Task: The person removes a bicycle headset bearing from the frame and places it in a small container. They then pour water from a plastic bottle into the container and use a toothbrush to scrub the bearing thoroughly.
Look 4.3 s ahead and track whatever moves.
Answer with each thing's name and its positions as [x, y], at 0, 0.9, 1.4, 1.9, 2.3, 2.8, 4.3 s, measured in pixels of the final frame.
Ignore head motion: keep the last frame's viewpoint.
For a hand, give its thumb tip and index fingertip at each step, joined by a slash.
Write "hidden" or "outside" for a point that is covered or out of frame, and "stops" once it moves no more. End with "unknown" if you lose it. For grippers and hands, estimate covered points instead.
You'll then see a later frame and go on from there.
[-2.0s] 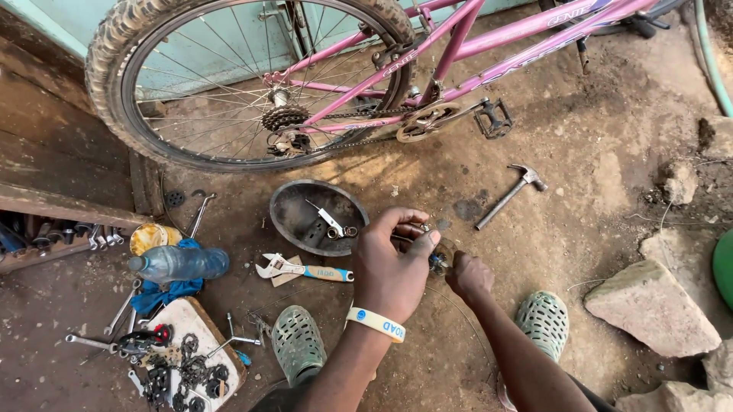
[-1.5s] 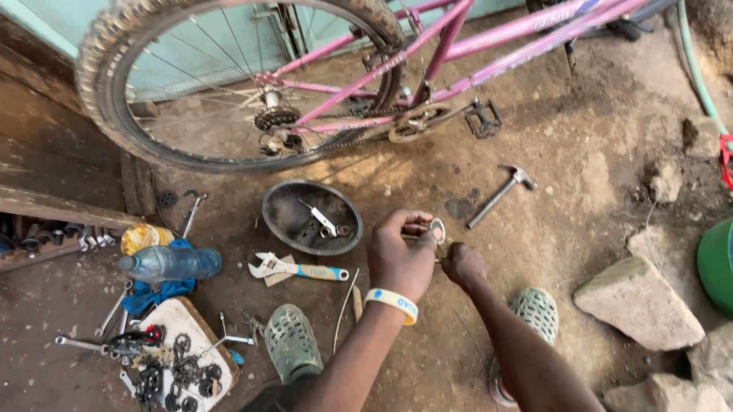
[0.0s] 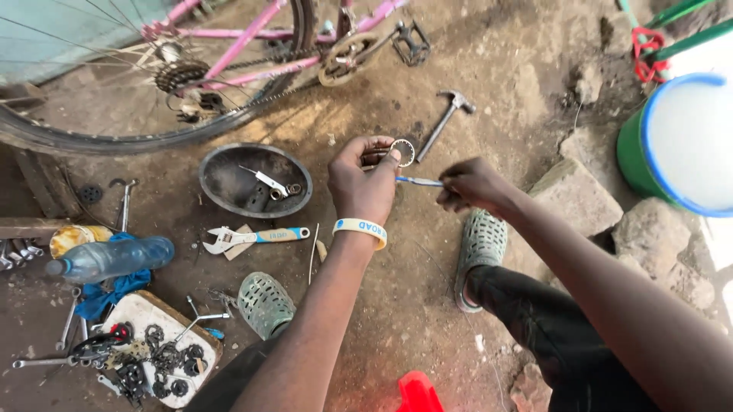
metal ball bearing ring: [402, 152] [367, 148] [387, 160] [362, 146] [333, 137] [387, 154] [336, 134]
blue toothbrush: [428, 182] [438, 139] [404, 154] [411, 147] [424, 141] [415, 120] [391, 135]
left hand: [393, 153]/[392, 142] [364, 146]/[364, 131] [375, 158]/[375, 150] [357, 150]/[357, 142] [333, 144]/[336, 133] [378, 154]/[388, 146] [324, 141]/[335, 118]
right hand: [441, 183]/[437, 182] [449, 135]/[462, 146] [417, 153]/[428, 168] [420, 147]/[429, 163] [432, 145]/[440, 164] [399, 153]/[405, 160] [400, 133]/[395, 141]

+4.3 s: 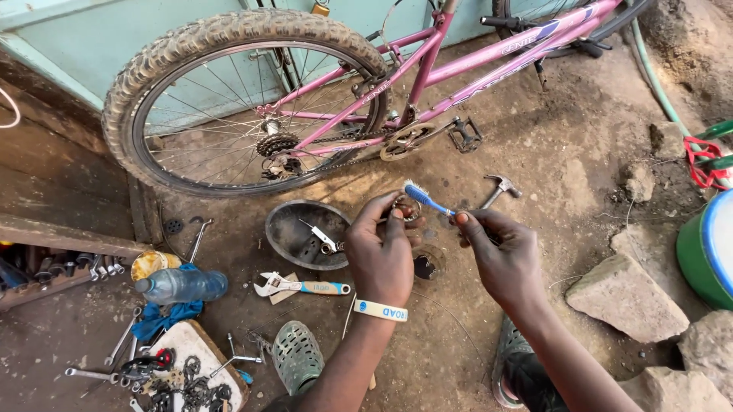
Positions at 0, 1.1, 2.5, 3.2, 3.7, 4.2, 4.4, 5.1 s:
metal ball bearing ring: [407, 208] [417, 214] [429, 209] [420, 206] [416, 209] [419, 205] [420, 206] [462, 209]
blue toothbrush: [451, 214] [454, 217] [463, 215] [464, 215] [460, 224] [458, 229] [459, 227] [514, 201]
left hand: [396, 213]/[407, 195] [409, 213]/[407, 200] [421, 211]/[425, 203] [416, 202]/[412, 195] [416, 211]/[413, 201] [414, 206]/[412, 194] [416, 206]/[414, 196] [459, 217]/[462, 220]
right hand: [460, 213]/[454, 219] [456, 216]/[457, 225] [462, 211]/[464, 223] [467, 214]/[464, 231] [460, 223]/[465, 238] [459, 222]/[462, 238] [463, 220]/[471, 231] [474, 220]/[467, 215]

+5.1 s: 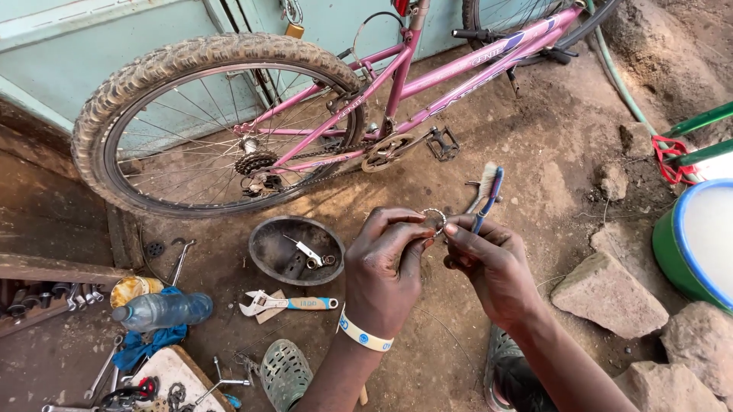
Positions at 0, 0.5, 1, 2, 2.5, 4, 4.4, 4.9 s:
metal ball bearing ring: [433, 221] [451, 221] [443, 224] [433, 226] [405, 216] [517, 227] [469, 220] [429, 214]
blue toothbrush: [483, 211] [511, 205] [508, 213] [498, 224] [445, 215] [559, 198] [520, 195] [487, 192]
left hand: [428, 231]/[430, 233] [385, 222]/[381, 200] [425, 217]/[429, 213] [420, 222]/[428, 211] [407, 218]/[401, 198] [325, 200]/[390, 186] [309, 195]/[380, 172] [383, 190]/[412, 192]
right hand: [447, 231]/[440, 226] [471, 229]/[459, 226] [460, 238]/[449, 231] [445, 241]/[447, 228] [449, 230]/[442, 237] [480, 228]/[470, 235] [428, 239]/[429, 251] [436, 216]/[440, 231]

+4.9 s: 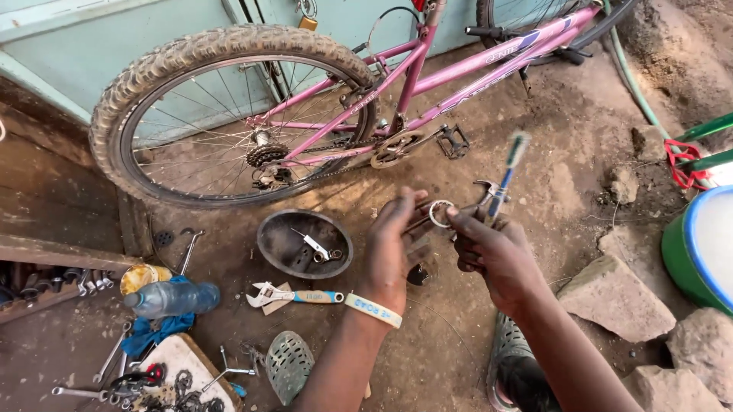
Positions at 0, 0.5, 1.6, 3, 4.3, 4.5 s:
metal ball bearing ring: [442, 213] hidden hidden hidden [376, 284] [357, 287]
blue toothbrush: [502, 192] [427, 220] [374, 248] [423, 233] [293, 230] [273, 244]
left hand: [399, 187]/[425, 190] [436, 204]/[445, 222] [376, 199]/[400, 220] [443, 252]/[438, 247] [314, 221]/[316, 229] [292, 245]/[291, 251]
right hand: [449, 215]/[452, 230] [423, 257]/[431, 267] [478, 243]/[475, 243] [448, 243]/[446, 243] [376, 289]/[378, 283] [362, 283]/[362, 283]

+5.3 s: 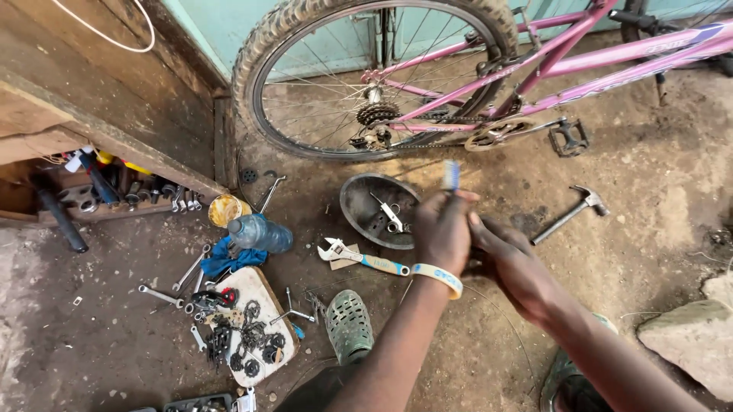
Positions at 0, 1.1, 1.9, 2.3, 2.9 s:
blue toothbrush: [452, 192] [624, 274] [540, 262] [553, 249] [557, 252]
left hand: [466, 197]/[477, 200] [431, 281]/[425, 279] [488, 272]/[495, 264] [510, 287]/[499, 290] [503, 291]/[496, 293]
right hand: [475, 223]/[453, 230] [614, 284]/[614, 278] [537, 266]/[535, 271] [549, 252]/[546, 253] [553, 257]/[551, 261]

